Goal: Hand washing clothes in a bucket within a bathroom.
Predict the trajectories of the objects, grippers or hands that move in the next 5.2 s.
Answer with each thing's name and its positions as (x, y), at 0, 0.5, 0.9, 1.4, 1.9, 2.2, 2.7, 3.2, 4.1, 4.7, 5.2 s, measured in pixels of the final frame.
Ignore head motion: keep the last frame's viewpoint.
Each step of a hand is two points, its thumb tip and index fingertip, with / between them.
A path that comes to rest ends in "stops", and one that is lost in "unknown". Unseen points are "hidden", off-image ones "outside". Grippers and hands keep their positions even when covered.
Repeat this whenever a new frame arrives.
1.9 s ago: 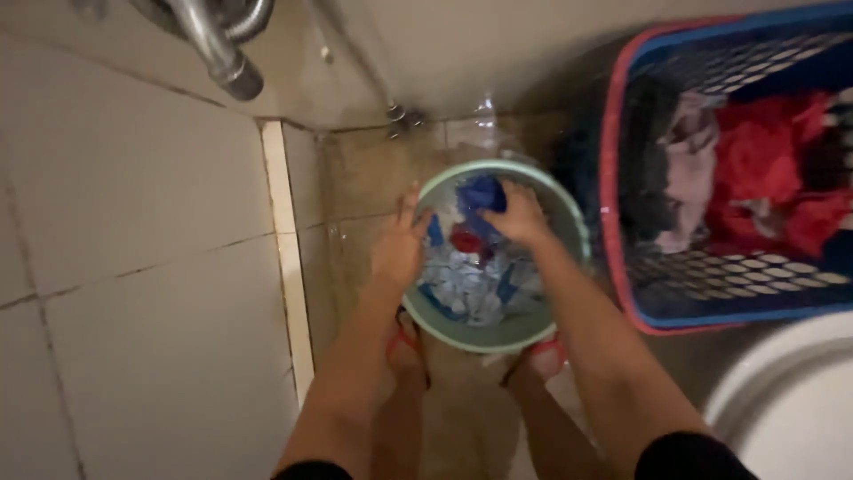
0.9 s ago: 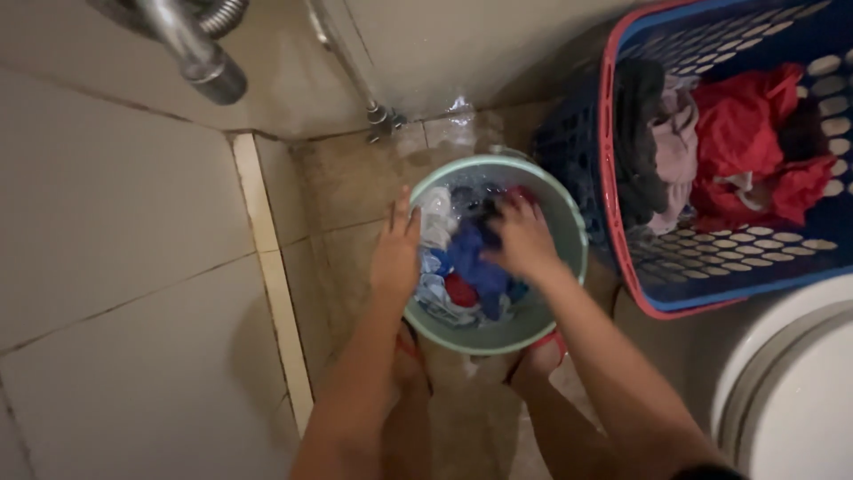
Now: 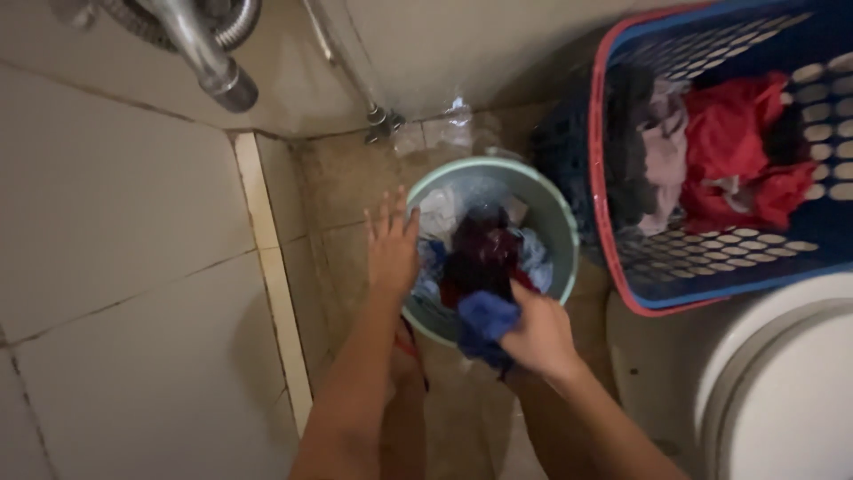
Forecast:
bundle of blue, black and maroon clothes: (485, 287) (475, 256) (474, 244) (489, 262) (511, 335) (555, 293) (545, 283) (554, 302) (555, 315) (593, 288) (601, 297)
left hand: (408, 246)/(417, 210) (460, 298)/(452, 230) (453, 278)/(446, 266) (489, 331)/(445, 237) (512, 287)/(462, 224) (452, 231)/(457, 194) (520, 272)/(487, 217) (527, 289)/(496, 227) (489, 304)/(435, 224) (307, 204)/(408, 112) (382, 328)/(349, 155)
right hand: (489, 318)/(500, 287) (492, 266)/(491, 243) (487, 264)/(488, 265) (510, 289)/(507, 251) (509, 393)/(512, 337) (610, 291)/(611, 281) (572, 242)/(540, 233) (562, 255)/(515, 245) (686, 218)/(606, 178) (767, 217)/(671, 172) (738, 155)/(738, 96)

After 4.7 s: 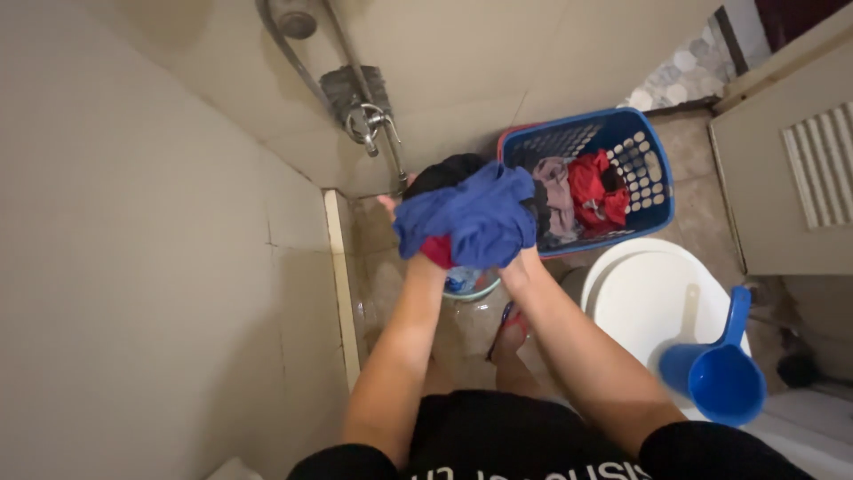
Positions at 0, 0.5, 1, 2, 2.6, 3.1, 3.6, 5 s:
bundle of blue, black and maroon clothes: (468, 215) (452, 191) (476, 187) (474, 226) (473, 231) (475, 234) (498, 243) (621, 194)
left hand: (379, 197)/(413, 172) (408, 189)/(397, 175) (470, 129)/(489, 131) (498, 204)/(479, 195) (479, 198)/(471, 190) (480, 190)/(471, 190) (480, 188)/(491, 202) (569, 190)/(572, 177)
right hand: (519, 195)/(498, 187) (497, 174)/(502, 162) (466, 226)/(496, 191) (423, 277)/(414, 262) (400, 278)/(388, 256) (407, 288)/(390, 272) (521, 254)/(536, 226) (602, 222)/(594, 219)

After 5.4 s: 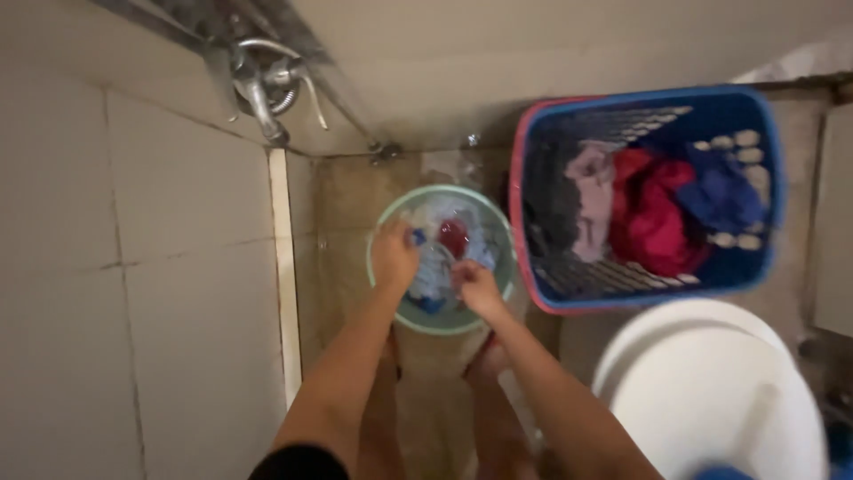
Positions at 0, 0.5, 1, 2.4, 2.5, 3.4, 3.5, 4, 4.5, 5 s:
bundle of white and dark grey clothes: (429, 216) (429, 216) (423, 242) (445, 278) (444, 272) (462, 294) (468, 294) (475, 309) (422, 318) (429, 296)
left hand: (408, 240)/(410, 226) (388, 259)/(393, 213) (395, 262)/(399, 214) (425, 300)/(425, 268) (426, 311)/(418, 258) (403, 252)/(419, 238) (440, 269)/(441, 247) (447, 294)/(436, 263) (358, 276)/(405, 222) (333, 273)/(401, 225)
right hand: (460, 285)/(451, 270) (432, 244)/(458, 225) (429, 263)/(433, 255) (455, 290)/(454, 276) (452, 293)/(456, 274) (505, 310)/(518, 284) (517, 287)/(516, 268) (519, 281)/(494, 264) (493, 270)/(473, 255) (509, 251)/(479, 238)

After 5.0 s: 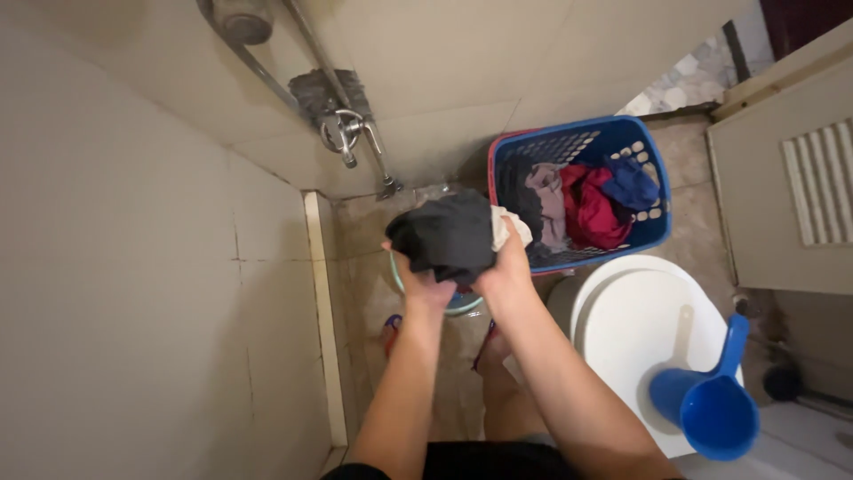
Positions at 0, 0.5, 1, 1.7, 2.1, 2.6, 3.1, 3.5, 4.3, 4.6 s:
bundle of white and dark grey clothes: (453, 236) (450, 246) (482, 241) (487, 256) (484, 253) (504, 257) (620, 235) (637, 219) (627, 210) (627, 210)
left hand: (384, 238)/(423, 206) (438, 220)/(456, 219) (498, 187)/(505, 196) (492, 201)/(482, 206) (486, 205)/(476, 207) (470, 210)/(482, 220) (585, 198)/(585, 210) (648, 195)/(626, 211) (518, 200)/(520, 191) (428, 242)/(432, 226)
right hand: (497, 211)/(476, 206) (449, 253)/(469, 229) (484, 305)/(472, 279) (476, 299)/(475, 288) (472, 298)/(470, 288) (529, 262)/(535, 244) (654, 235)/(647, 228) (659, 247)/(664, 239) (529, 249)/(523, 255) (461, 259)/(465, 248)

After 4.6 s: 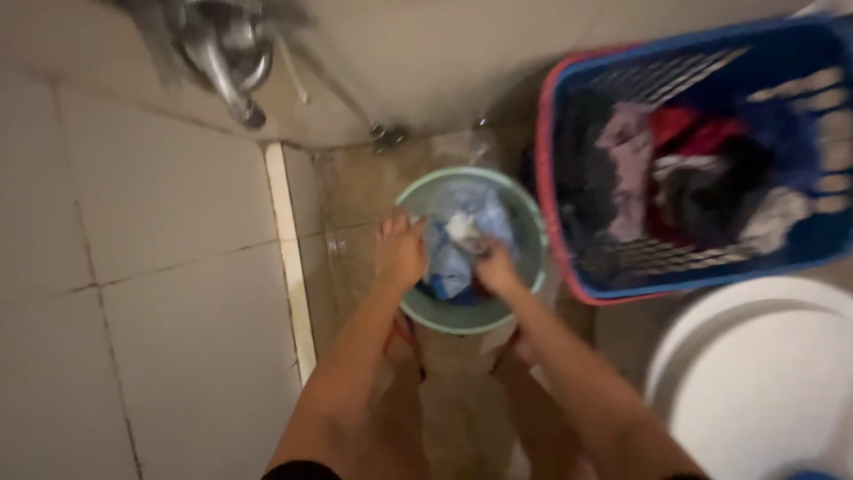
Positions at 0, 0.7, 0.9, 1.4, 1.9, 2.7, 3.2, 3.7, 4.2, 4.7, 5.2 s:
dark green garment: hidden hidden hidden (453, 249) (459, 247) (467, 262) (458, 268) (447, 302) (426, 351) (465, 287) (462, 289)
left hand: (419, 241)/(425, 218) (407, 254)/(417, 231) (411, 255)/(417, 234) (411, 256)/(417, 239) (413, 257)/(418, 245) (446, 301)/(462, 255) (449, 300)/(446, 275) (446, 287)/(415, 248) (430, 276)/(405, 249) (395, 259)/(419, 243) (429, 290)/(434, 247)
right hand: (469, 253)/(474, 237) (437, 241)/(449, 238) (459, 261)/(459, 254) (471, 329)/(483, 329) (443, 255)/(455, 226) (475, 306)/(493, 272) (465, 281)/(480, 246) (436, 334)/(440, 301) (401, 458)/(401, 393) (526, 297)/(512, 289) (482, 271)/(477, 246)

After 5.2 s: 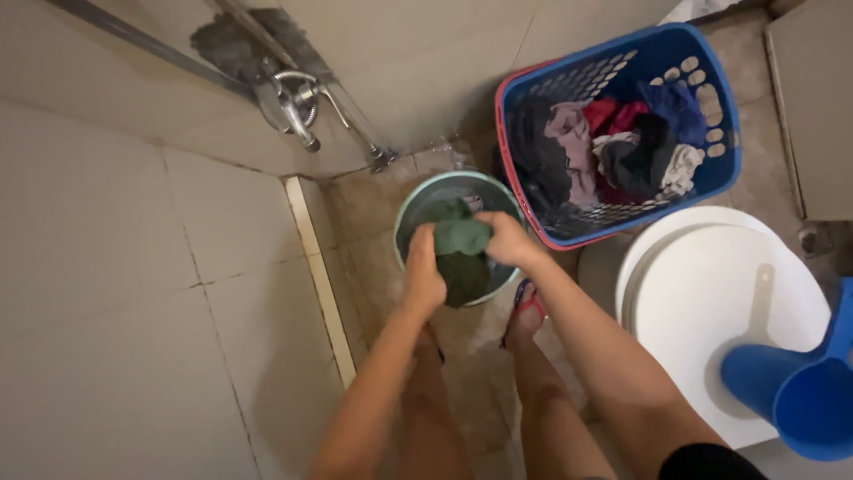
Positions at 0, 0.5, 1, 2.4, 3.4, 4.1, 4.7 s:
dark green garment: (460, 253) (463, 221) (473, 249) (468, 264) (482, 212) (493, 233) (475, 234)
left hand: (434, 258)/(434, 224) (492, 272)/(464, 204) (444, 238)/(434, 193) (466, 233)/(445, 202) (473, 225)/(439, 176) (498, 255)/(458, 189) (520, 287)/(459, 246)
right hand: (474, 241)/(467, 223) (462, 236)/(442, 198) (485, 205)/(490, 196) (459, 281)/(467, 237) (540, 156)/(463, 154) (516, 145)/(478, 160) (491, 147)/(455, 140)

